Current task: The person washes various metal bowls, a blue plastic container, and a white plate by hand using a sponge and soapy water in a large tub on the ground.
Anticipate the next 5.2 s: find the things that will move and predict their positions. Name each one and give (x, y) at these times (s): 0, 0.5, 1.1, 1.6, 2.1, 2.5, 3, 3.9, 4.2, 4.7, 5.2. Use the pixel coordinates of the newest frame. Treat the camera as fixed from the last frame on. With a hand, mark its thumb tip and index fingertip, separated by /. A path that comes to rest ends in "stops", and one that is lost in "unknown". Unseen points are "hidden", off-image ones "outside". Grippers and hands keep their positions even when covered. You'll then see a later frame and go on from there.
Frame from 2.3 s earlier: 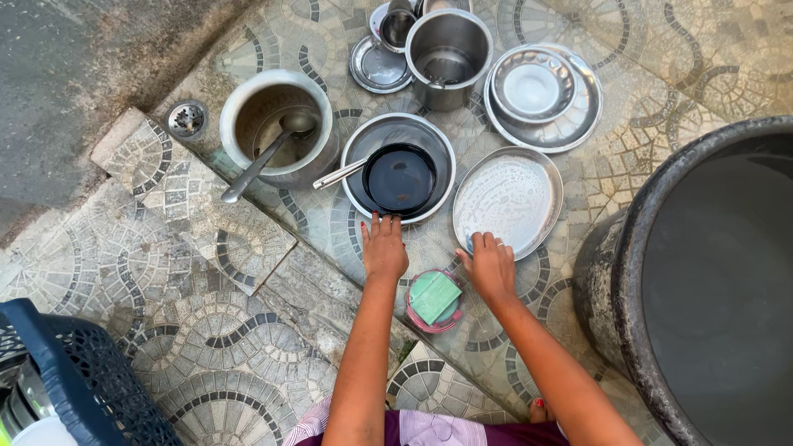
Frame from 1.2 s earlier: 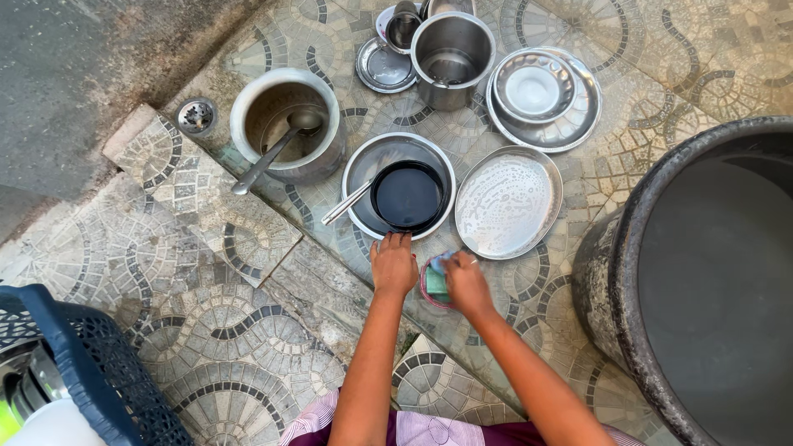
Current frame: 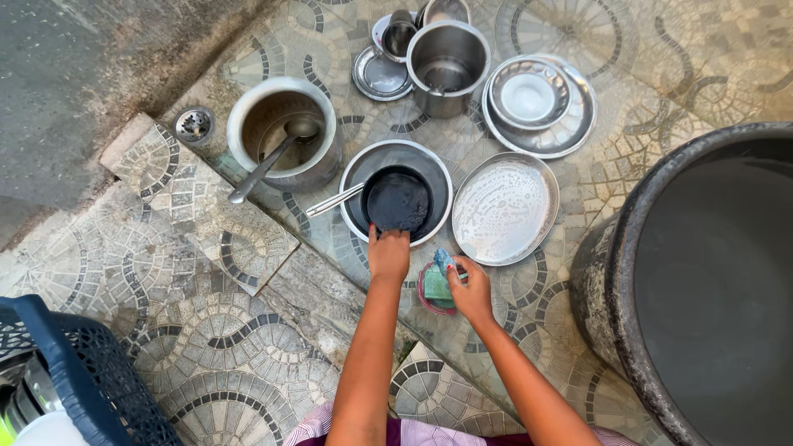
black plastic bowl: (396, 201) (394, 205) (392, 210) (370, 186) (426, 234) (415, 256) (439, 249) (429, 279) (409, 219) (448, 260) (464, 252)
blue scrubbing sponge: (445, 261) (449, 259) (449, 256) (447, 227) (427, 246) (437, 222) (447, 198) (418, 234) (438, 276) hidden hidden
left hand: (405, 241)/(404, 235) (396, 241)/(396, 240) (397, 232)/(401, 229) (336, 202)/(347, 201) (406, 227)/(420, 214) (402, 230)/(408, 242) (426, 249)/(439, 236) (416, 244)/(428, 230) (378, 241)/(384, 223) (374, 236)/(389, 224) (415, 262)/(425, 247)
right hand: (450, 268)/(450, 259) (455, 266)/(454, 258) (454, 262)/(451, 256) (458, 234)/(455, 227) (427, 263)/(430, 232) (418, 314)/(397, 282) (454, 169)/(445, 208) (416, 262)/(415, 224) (444, 298)/(440, 256) (491, 183)/(489, 193) (418, 303)/(404, 262)

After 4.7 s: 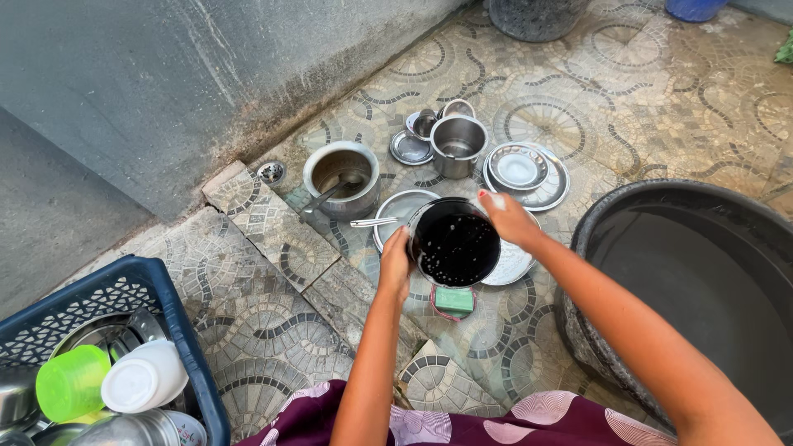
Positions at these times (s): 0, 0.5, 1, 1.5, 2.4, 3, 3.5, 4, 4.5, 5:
black plastic bowl: (455, 243) (465, 218) (469, 229) (474, 240) (467, 250) (438, 222) (460, 265) (446, 253) (446, 251) (440, 244)
blue scrubbing sponge: hidden hidden hidden (492, 197) hidden hidden (449, 216) (458, 218) (466, 221) (461, 235)
left hand: (403, 230)/(413, 225) (433, 234)/(440, 225) (439, 236)/(452, 231) (449, 245)/(461, 243) (445, 243)/(455, 237) (416, 247)/(414, 230) (417, 243)/(426, 242) (404, 243)/(415, 236) (405, 246)/(415, 237) (402, 249)/(409, 238)
right hand: (481, 193)/(481, 205) (437, 248)/(428, 220) (443, 228)/(447, 206) (495, 150)/(490, 183) (470, 208)/(474, 204) (465, 242)/(471, 206) (443, 225)/(442, 214) (454, 230)/(452, 191) (459, 232)/(457, 199) (462, 244)/(460, 214)

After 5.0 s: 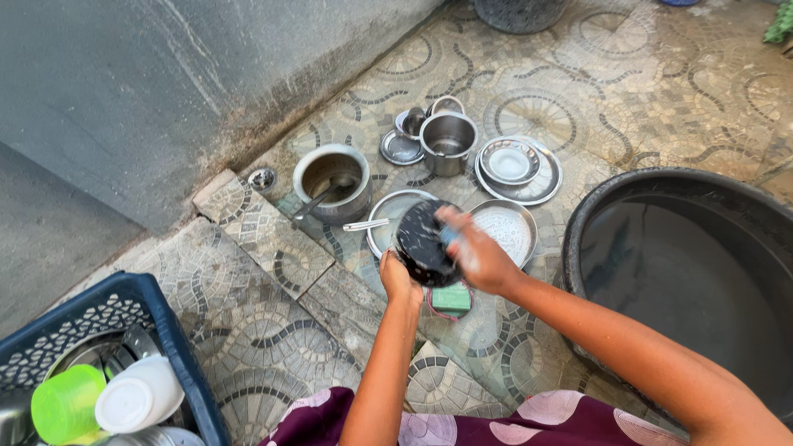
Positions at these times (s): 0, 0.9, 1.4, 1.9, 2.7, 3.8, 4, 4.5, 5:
black plastic bowl: (431, 243) (439, 249) (437, 244) (438, 247) (412, 256) (401, 261) (416, 261) (446, 255) (452, 237)
blue scrubbing sponge: (449, 234) (439, 256) (434, 266) (442, 281) (451, 298) (455, 273) (445, 245) (464, 236) (474, 245)
left hand: (393, 250)/(400, 238) (406, 239)/(408, 214) (403, 245)/(399, 217) (407, 250)/(404, 218) (389, 262)/(378, 236) (383, 267)/(365, 247) (395, 257)/(383, 241) (423, 252)/(421, 225) (431, 258)/(408, 218)
right hand: (450, 243)/(447, 213) (456, 286)/(449, 275) (435, 270)/(435, 256) (446, 300)/(427, 270) (463, 308)/(452, 290) (468, 263)/(468, 264) (458, 250)/(456, 246) (488, 269)/(468, 247) (483, 269)/(471, 253)

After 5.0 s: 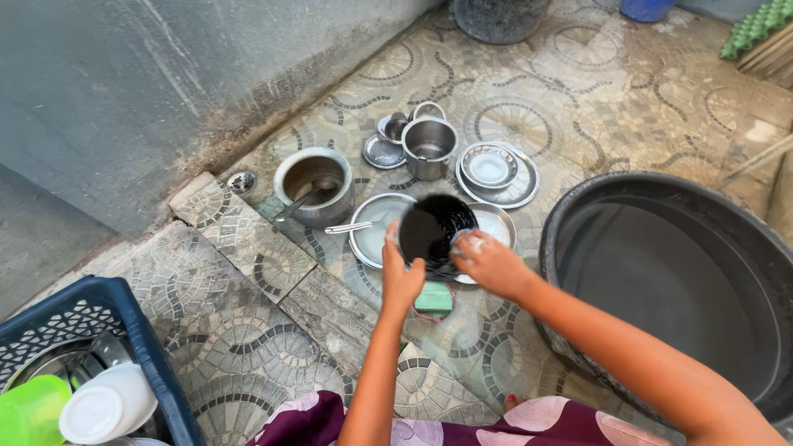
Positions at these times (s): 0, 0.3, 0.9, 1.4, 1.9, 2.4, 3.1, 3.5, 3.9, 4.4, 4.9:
black plastic bowl: (437, 235) (457, 244) (463, 246) (451, 246) (448, 254) (447, 253) (447, 227) (440, 231) (453, 258) (457, 260) (461, 255)
blue scrubbing sponge: (458, 244) (450, 264) (452, 271) (463, 245) (467, 259) (464, 249) (449, 258) (456, 253) (464, 239) (461, 246) (442, 244)
left hand: (416, 257)/(393, 217) (433, 273)/(413, 226) (432, 271)/(409, 224) (421, 272)/(410, 222) (422, 271)/(410, 225) (412, 272)/(416, 227) (437, 262)/(402, 229) (425, 265)/(402, 227) (422, 277)/(421, 235) (426, 282)/(427, 238) (428, 255)/(426, 233)
right hand: (468, 267)/(456, 252) (470, 285)/(455, 265) (479, 283)/(458, 269) (484, 269)/(469, 255) (481, 276)/(462, 272) (479, 272)/(458, 246) (463, 279)/(447, 261) (468, 271)/(455, 256) (475, 273)/(472, 259) (478, 271)/(483, 267) (469, 270)/(457, 253)

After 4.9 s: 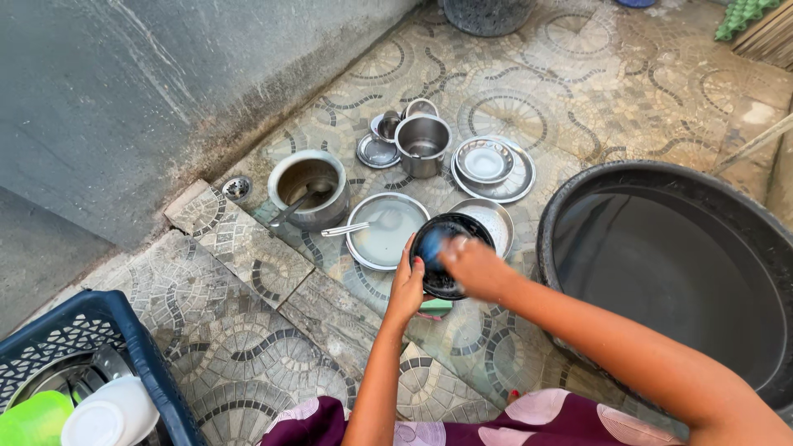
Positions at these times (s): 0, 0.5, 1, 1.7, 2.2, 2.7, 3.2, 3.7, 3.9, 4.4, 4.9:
black plastic bowl: (452, 256) (448, 254) (447, 259) (451, 256) (450, 263) (448, 257) (447, 254) (439, 230) (449, 252) (436, 251) (456, 260)
blue scrubbing sponge: (432, 247) (444, 274) (466, 250) (436, 285) (442, 278) (452, 235) (459, 261) (446, 257) (442, 278) (428, 278) (432, 244)
left hand: (419, 258)/(416, 236) (414, 254)/(410, 234) (413, 253)/(418, 235) (417, 256)/(414, 235) (412, 253)/(416, 235) (412, 253)/(415, 235) (413, 253)/(412, 230) (424, 254)/(396, 228) (417, 276)/(411, 229) (410, 266)/(394, 238) (421, 256)/(419, 237)
right hand: (461, 271)/(449, 255) (456, 284)/(465, 275) (477, 278)/(477, 271) (449, 290)/(432, 281) (464, 291)/(453, 290) (472, 269)/(459, 257) (455, 280)/(456, 264) (461, 271)/(448, 258) (460, 296)/(449, 281) (438, 301)/(430, 284) (455, 269)/(449, 253)

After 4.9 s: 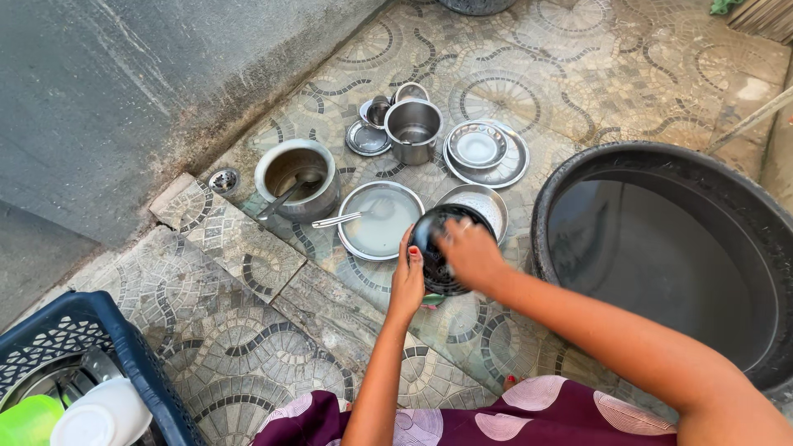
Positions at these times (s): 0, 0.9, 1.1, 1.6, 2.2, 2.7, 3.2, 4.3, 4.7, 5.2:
black plastic bowl: (451, 249) (458, 253) (452, 254) (444, 251) (434, 246) (430, 247) (436, 248) (452, 257) (456, 254) (464, 262)
blue scrubbing sponge: (426, 233) (447, 231) (441, 284) (435, 242) (426, 276) (419, 275) (446, 261) (429, 248) (435, 237) (453, 257)
left hand: (415, 246)/(413, 227) (422, 249)/(420, 231) (413, 247)/(413, 229) (405, 245)/(407, 227) (400, 241)/(396, 219) (395, 238)/(393, 221) (401, 264)/(399, 222) (418, 257)/(416, 232) (420, 255)/(417, 232) (428, 255)/(430, 243)
right hand: (451, 258)/(445, 242) (453, 259)/(443, 241) (464, 280)/(448, 274) (451, 286)/(433, 277) (440, 298)/(435, 273) (453, 289)/(419, 276) (461, 275)/(445, 272) (447, 275)/(427, 256) (444, 285)/(439, 250) (454, 280)/(456, 262)

